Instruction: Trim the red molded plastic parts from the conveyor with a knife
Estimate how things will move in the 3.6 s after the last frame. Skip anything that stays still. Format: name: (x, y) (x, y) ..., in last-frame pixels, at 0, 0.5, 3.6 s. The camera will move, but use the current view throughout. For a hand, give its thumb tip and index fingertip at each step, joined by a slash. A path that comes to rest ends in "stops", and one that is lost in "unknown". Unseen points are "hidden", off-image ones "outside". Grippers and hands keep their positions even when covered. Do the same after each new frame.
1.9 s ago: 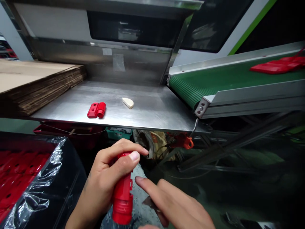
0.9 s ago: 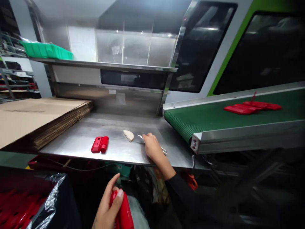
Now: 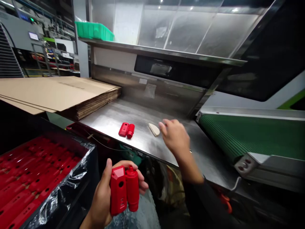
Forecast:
red molded plastic part: (124, 189) (123, 199) (128, 175)
left hand: (111, 160)/(136, 167) (106, 167)/(140, 182) (118, 157)/(131, 153)
right hand: (158, 128)/(160, 128) (151, 126)/(156, 124) unknown

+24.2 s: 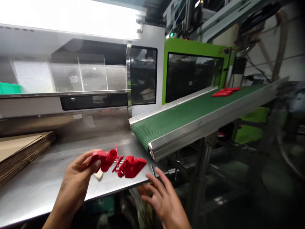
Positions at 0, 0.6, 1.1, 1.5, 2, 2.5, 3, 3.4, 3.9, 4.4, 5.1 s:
pair of red molded parts joined by a sprue: (118, 163) outside outside outside outside outside outside outside outside outside outside
left hand: (102, 159)/(100, 151) outside/(63, 220) outside outside outside outside outside outside outside outside outside

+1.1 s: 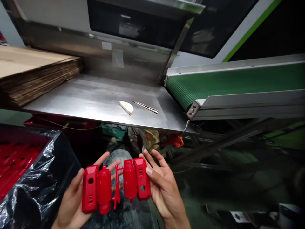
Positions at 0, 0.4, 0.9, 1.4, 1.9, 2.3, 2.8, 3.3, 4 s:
pair of red molded parts joined by a sprue: (117, 184) (120, 185) (116, 180) (113, 176) (113, 165) (121, 161) (124, 166) (126, 156) (130, 165)
left hand: (83, 165)/(104, 154) (90, 167)/(107, 163) (86, 172)/(104, 163) (91, 163)/(103, 155) (86, 152)/(108, 150) (92, 147)/(111, 143) (100, 148)/(115, 143) (102, 134)/(119, 140) (103, 152)/(124, 145)
right hand: (150, 166)/(154, 150) (152, 171)/(148, 152) (156, 156)/(148, 154) (147, 165)/(142, 151) (147, 149)/(141, 140) (147, 149)/(140, 143) (142, 150)/(137, 143) (143, 152)/(140, 148) (153, 160)/(156, 145)

